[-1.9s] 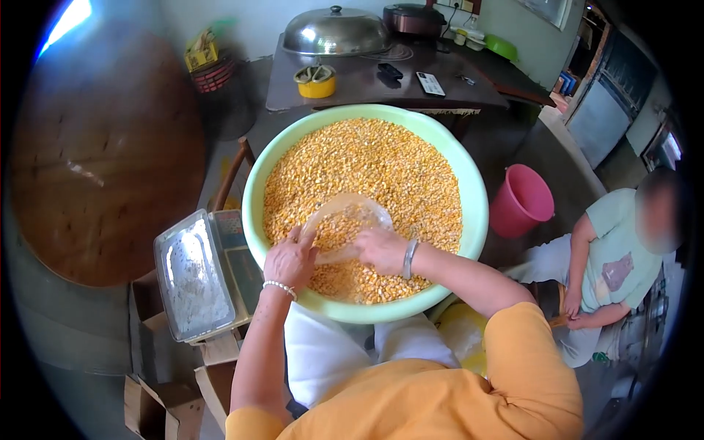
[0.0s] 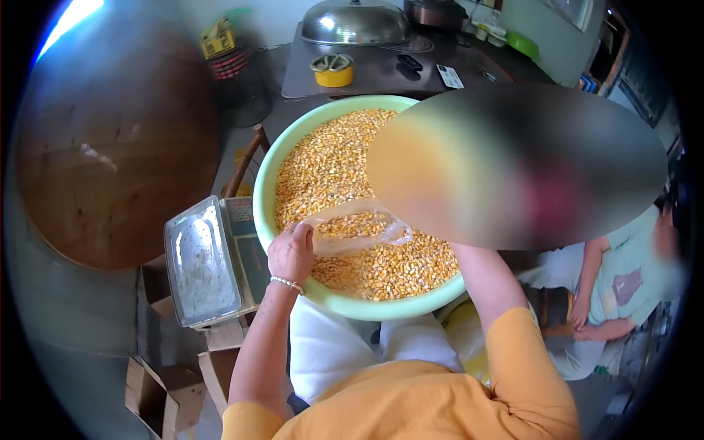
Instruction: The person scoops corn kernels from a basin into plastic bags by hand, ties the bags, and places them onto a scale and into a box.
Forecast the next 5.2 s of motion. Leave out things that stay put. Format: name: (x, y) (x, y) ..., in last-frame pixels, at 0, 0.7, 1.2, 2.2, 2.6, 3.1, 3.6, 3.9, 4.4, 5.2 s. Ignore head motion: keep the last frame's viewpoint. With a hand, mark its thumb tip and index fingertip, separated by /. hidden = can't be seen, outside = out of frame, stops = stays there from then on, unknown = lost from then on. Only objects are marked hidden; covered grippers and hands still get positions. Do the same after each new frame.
left hand: (309, 232)/(308, 233) (310, 236)/(310, 237) (304, 229)/(304, 228) (311, 232)/(301, 211) (332, 242)/(338, 235) (315, 242)/(311, 223) (318, 232)/(307, 227) (309, 229)/(304, 229) (313, 232)/(306, 225) (322, 238)/(308, 219)
right hand: (412, 190)/(406, 190) (357, 200)/(354, 203) (329, 264)/(315, 249) (417, 184)/(415, 175) (394, 224)/(397, 220) (392, 216)/(396, 222) (421, 172)/(419, 182) (339, 204)/(339, 216) (350, 196)/(340, 189) (400, 217)/(403, 216)

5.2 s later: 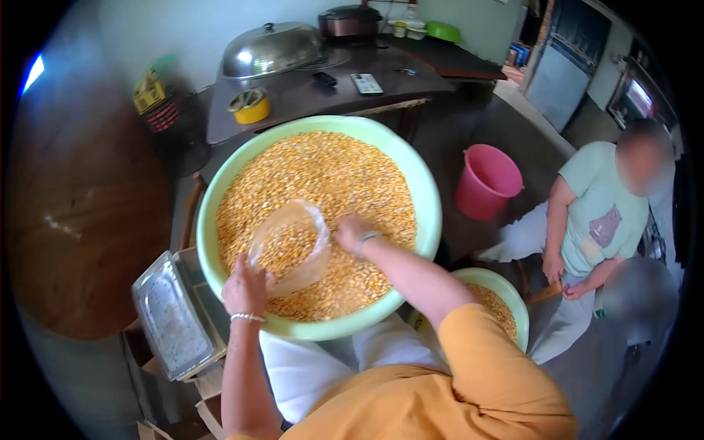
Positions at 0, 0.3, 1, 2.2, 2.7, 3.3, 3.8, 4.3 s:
clear plastic bag: (289, 247) (292, 248) (292, 249) (283, 260) (289, 249) stops
left hand: (262, 272)/(245, 257) (252, 268)/(248, 272) stops
right hand: (337, 234)/(340, 231) (334, 242)/(336, 244) (340, 201)/(340, 212) (277, 234)/(268, 238) (347, 217)/(346, 210) (332, 240)/(337, 244) (328, 227)/(337, 237) (333, 201)/(337, 215)

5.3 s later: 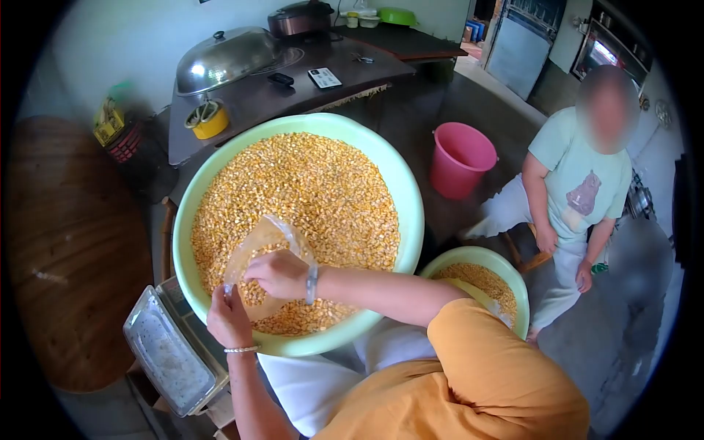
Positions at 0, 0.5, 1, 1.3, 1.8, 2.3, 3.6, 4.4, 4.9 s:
clear plastic bag: (262, 264) (265, 268) (265, 269) (265, 268) (263, 270) (258, 277) (265, 283) (275, 272) (278, 270)
right hand: (260, 275)/(253, 275) (282, 235)/(277, 240) (279, 245)/(276, 249) (282, 244)/(276, 248) (315, 204)/(312, 204) (304, 244)/(312, 242) (281, 275)/(293, 277) (312, 264)/(308, 261) (328, 251)/(338, 247)

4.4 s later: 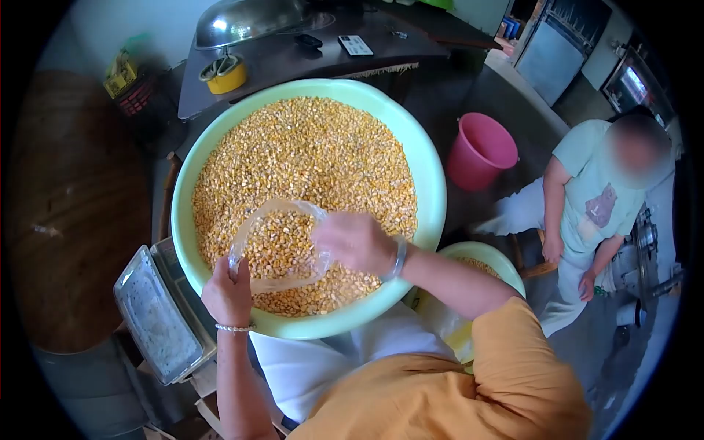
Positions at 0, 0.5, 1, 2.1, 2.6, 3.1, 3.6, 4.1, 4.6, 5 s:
clear plastic bag: (280, 245) (283, 244) (279, 241) (275, 249) (282, 241) (279, 239) (281, 241) (279, 242) (261, 258) (260, 251)
left hand: (243, 262)/(233, 269) (244, 261)/(234, 274) (240, 260)/(233, 269) (232, 262)/(230, 267) (238, 260)/(232, 272) (239, 260)/(233, 267) (241, 258)/(233, 269) (232, 257)/(228, 261) (221, 260)/(222, 272) (224, 261)/(224, 273)
right hand: (324, 243)/(320, 239) (340, 228)/(350, 225) (334, 215)/(343, 219) (278, 205)/(274, 210) (332, 211)/(331, 210) (332, 224)/(335, 227) (330, 222)/(331, 224) (322, 181)/(328, 193) (239, 238)/(245, 244) (269, 224)/(261, 222)

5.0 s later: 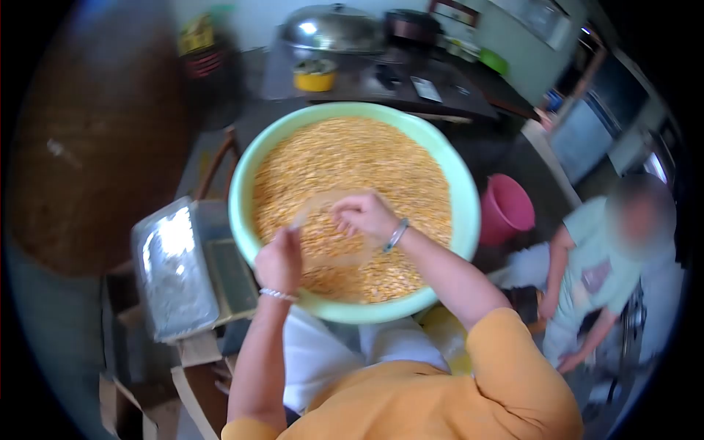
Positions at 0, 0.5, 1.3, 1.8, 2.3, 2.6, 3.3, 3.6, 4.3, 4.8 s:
left hand: (297, 230)/(290, 241) (300, 233)/(293, 227) (305, 234)/(298, 233) (304, 237)/(297, 233) (304, 236)/(296, 234) (303, 235)/(295, 232) stops
right hand: (344, 212)/(335, 209) (386, 228)/(382, 224) (392, 250)/(387, 247) (393, 247)/(390, 247) (390, 242)/(388, 244) (389, 243)/(387, 245) (386, 242)/(385, 244) (386, 209)/(392, 225) (319, 233)/(316, 230) (392, 193)/(386, 192)

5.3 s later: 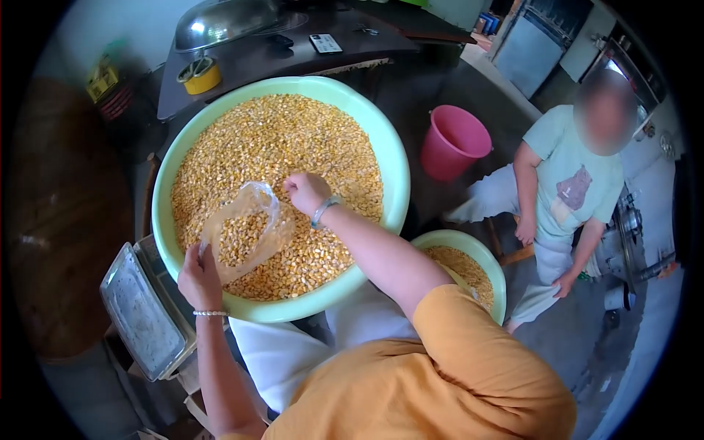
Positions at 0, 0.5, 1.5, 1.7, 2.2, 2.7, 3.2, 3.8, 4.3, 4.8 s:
clear plastic bag: (246, 231) (244, 232) (244, 231) (241, 232) (240, 235) (234, 244) (250, 227) (244, 230) stops
left hand: (206, 247)/(203, 246) (207, 248)/(203, 247) (208, 247)/(203, 246) (204, 250)/(200, 252) (196, 248)/(195, 245) (189, 250)/(188, 247) (205, 251)/(201, 250) (204, 248)/(200, 252) stops
right hand: (293, 190)/(289, 192) (296, 214)/(298, 213) (294, 214)/(298, 216) (289, 190)/(295, 201) (192, 233)/(205, 236) (240, 223)/(241, 224) (301, 203)/(302, 201) (267, 182)/(276, 191) (259, 106)/(270, 67) (265, 192)/(278, 171)

